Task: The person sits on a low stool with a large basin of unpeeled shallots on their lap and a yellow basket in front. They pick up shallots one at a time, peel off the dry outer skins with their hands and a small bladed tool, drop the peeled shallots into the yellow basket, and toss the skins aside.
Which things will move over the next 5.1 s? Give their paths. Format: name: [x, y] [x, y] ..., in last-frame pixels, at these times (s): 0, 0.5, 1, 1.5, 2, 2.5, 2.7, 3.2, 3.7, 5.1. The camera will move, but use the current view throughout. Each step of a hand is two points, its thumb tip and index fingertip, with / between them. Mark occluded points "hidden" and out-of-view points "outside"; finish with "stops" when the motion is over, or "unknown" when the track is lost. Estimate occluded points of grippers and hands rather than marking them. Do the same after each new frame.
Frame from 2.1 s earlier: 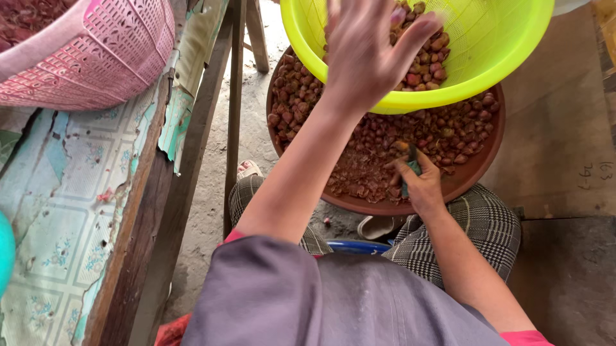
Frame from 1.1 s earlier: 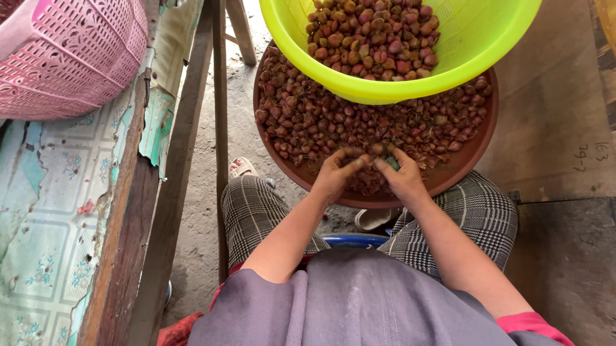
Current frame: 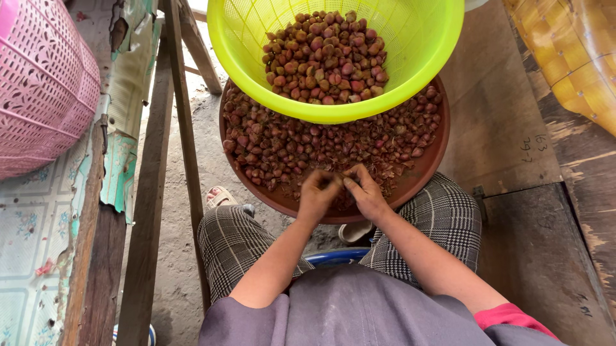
small knife with green handle: hidden [359, 180] [362, 177] [367, 171] [373, 167] [367, 171] [365, 174] [360, 173] hidden hidden
left hand: [340, 180]/[337, 178] [338, 182]/[343, 181] [337, 178]/[338, 179] [341, 181]/[342, 174] [339, 180]/[344, 172] [313, 169]/[315, 165] [303, 165]/[305, 161] [343, 183]/[337, 176] [338, 180]/[332, 176] [335, 179]/[333, 175]
right hand: [343, 176]/[342, 171] [344, 179]/[349, 176] [344, 176]/[347, 163] [351, 172]/[351, 168] [353, 168]/[358, 163] [351, 172]/[353, 163] [349, 174]/[351, 167] [344, 174]/[343, 169] [345, 179]/[341, 167] [347, 170]/[346, 156]

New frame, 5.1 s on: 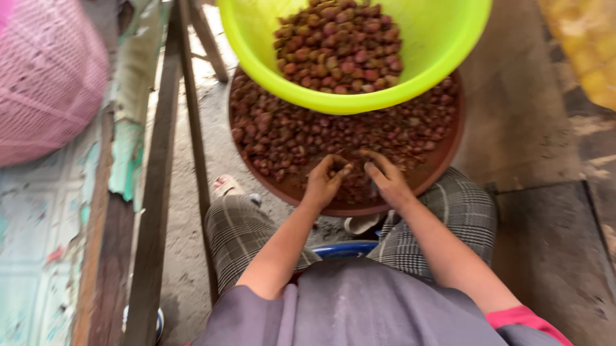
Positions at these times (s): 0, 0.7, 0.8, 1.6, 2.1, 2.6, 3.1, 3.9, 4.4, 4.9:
small knife with green handle: hidden [374, 168] [373, 169] [373, 168] [371, 167] [367, 172] [363, 173] [355, 174] [364, 170] [366, 171]
left hand: [349, 172]/[347, 168] [350, 171]/[350, 172] [351, 173]/[351, 172] [346, 166]/[350, 170] [299, 170]/[303, 162] [343, 173]/[342, 172] [339, 163]/[335, 159] [338, 167]/[337, 166] [340, 170]/[341, 167] [343, 171]/[345, 171]
right hand: [362, 163]/[360, 148] [356, 171]/[360, 148] [358, 168]/[363, 147] [356, 165]/[358, 151] [356, 169]/[356, 157] [349, 173]/[351, 168] [346, 165]/[344, 153] [337, 176]/[342, 160] [346, 169]/[350, 164] [347, 175]/[348, 157]

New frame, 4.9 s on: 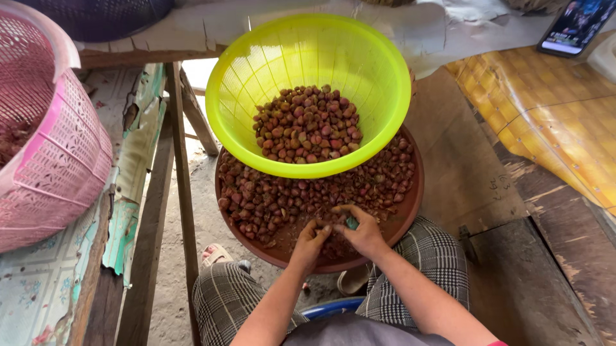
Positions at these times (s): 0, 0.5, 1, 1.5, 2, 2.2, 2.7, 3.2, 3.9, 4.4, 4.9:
small knife with green handle: [351, 222] [353, 226] [357, 221] [364, 214] [350, 222] [346, 224] [346, 223] [346, 226] [336, 230] hidden hidden
small red shallot: [326, 227] [330, 227] [340, 215] hidden hidden hidden hidden hidden hidden hidden hidden
left hand: [330, 225]/[332, 224] [328, 224]/[332, 228] [337, 220]/[337, 217] [285, 200]/[280, 196] [303, 227]/[302, 218] [324, 229]/[321, 225] [305, 224]/[309, 221] [285, 214]/[277, 213] [312, 226]/[314, 226] [307, 223]/[305, 220] [322, 232]/[317, 232]
right hand: [334, 228]/[334, 210] [338, 229]/[340, 218] [344, 220]/[341, 210] [349, 217]/[347, 205] [337, 226]/[336, 212] [329, 229]/[329, 208] [330, 225]/[329, 215] [331, 227]/[329, 219] [318, 231]/[321, 218] [326, 229]/[319, 217] [325, 226]/[319, 218]

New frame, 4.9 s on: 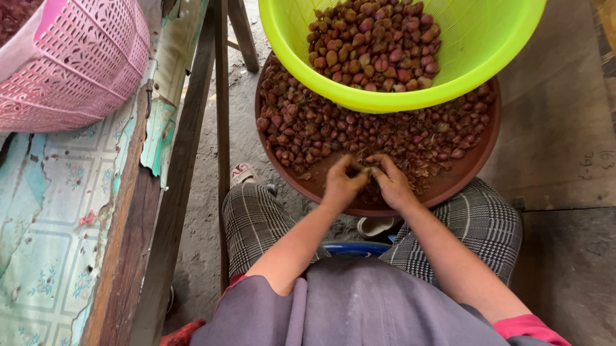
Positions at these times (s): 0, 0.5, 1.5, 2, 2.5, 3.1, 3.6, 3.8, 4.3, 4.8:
small knife with green handle: hidden hidden [402, 157] [381, 166] [382, 166] [386, 166] [390, 166] [402, 162] [395, 166] [388, 168]
left hand: [365, 171]/[359, 170] [334, 122]/[343, 104] [348, 166]/[347, 156] [362, 164]/[361, 168] [364, 170]/[366, 171] [366, 165]/[369, 163] [402, 97]/[394, 87] [386, 75]/[363, 27] [355, 150]/[358, 147] [370, 172]/[370, 168]
right hand: [370, 165]/[365, 156] [375, 148]/[369, 141] [388, 154]/[396, 140] [363, 165]/[362, 159] [364, 164]/[365, 158] [374, 171]/[370, 158] [378, 164]/[373, 154] [388, 157]/[382, 148] [378, 162]/[383, 150] [366, 166]/[371, 164]

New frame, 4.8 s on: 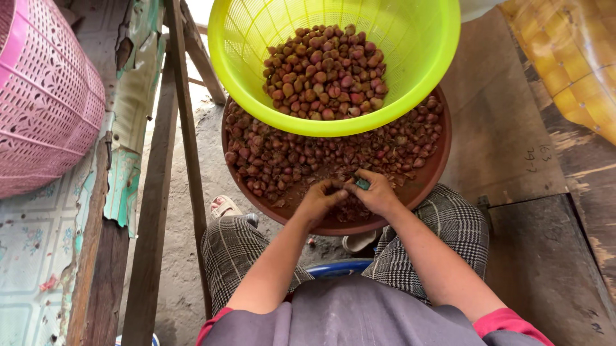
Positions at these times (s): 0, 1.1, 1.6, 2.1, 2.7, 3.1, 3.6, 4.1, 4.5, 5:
small knife with green handle: [362, 184] hidden [378, 183] [319, 177] [302, 186] [269, 179] [312, 191] [319, 194] [323, 202] [224, 160]
handful of dry shallot skins: hidden hidden [347, 206] [347, 206] [339, 204] [336, 196] [336, 189] [340, 190] [339, 178] [256, 120]
left hand: [346, 189]/[346, 185] [344, 186]/[338, 182] [324, 187]/[333, 179] [325, 186]/[320, 169] [315, 182]/[310, 181] [285, 178]/[278, 176] [326, 195]/[316, 184] [330, 197]/[322, 182] [332, 204]/[325, 192] [238, 154]/[225, 145]
right hand: [341, 184]/[345, 181] [353, 180]/[351, 176] [368, 187]/[368, 173] [330, 184]/[332, 162] [328, 222]/[334, 207] [322, 187]/[324, 190] [326, 169]/[318, 171] [331, 170]/[324, 171] [337, 162]/[330, 163] [254, 101]/[242, 102]

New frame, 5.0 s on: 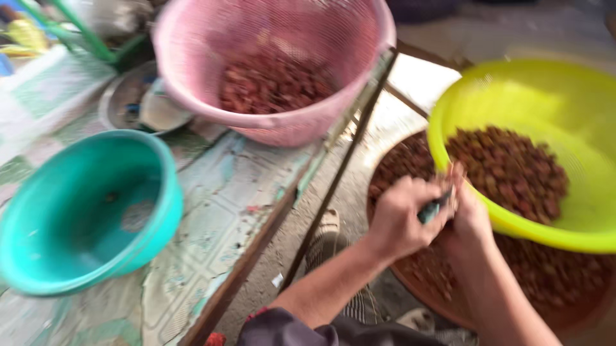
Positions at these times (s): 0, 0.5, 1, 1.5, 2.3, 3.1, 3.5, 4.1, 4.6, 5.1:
small knife with green handle: [432, 208] [280, 54] [390, 213] [417, 271] [396, 241] [404, 265] [414, 265] [420, 272] [419, 262] [404, 250]
handful of dry shallot skins: [449, 185] [299, 45] hidden hidden hidden hidden hidden hidden hidden hidden
left hand: [447, 210]/[442, 198] [292, 46]/[280, 33] [397, 217]/[404, 206] [422, 279]/[423, 265] [409, 244]/[403, 238] [416, 256]/[421, 255] [433, 272]/[433, 266] [434, 276]/[436, 269] [431, 257]/[445, 253] [412, 241]/[426, 237]
right hand: [459, 172]/[445, 167] [299, 23]/[299, 25] [471, 237]/[471, 228] [469, 300]/[472, 292] [431, 263]/[430, 254] [455, 263]/[456, 253] [458, 276]/[461, 269] [456, 270]/[455, 262] [489, 320]/[491, 300] [439, 289]/[445, 266]

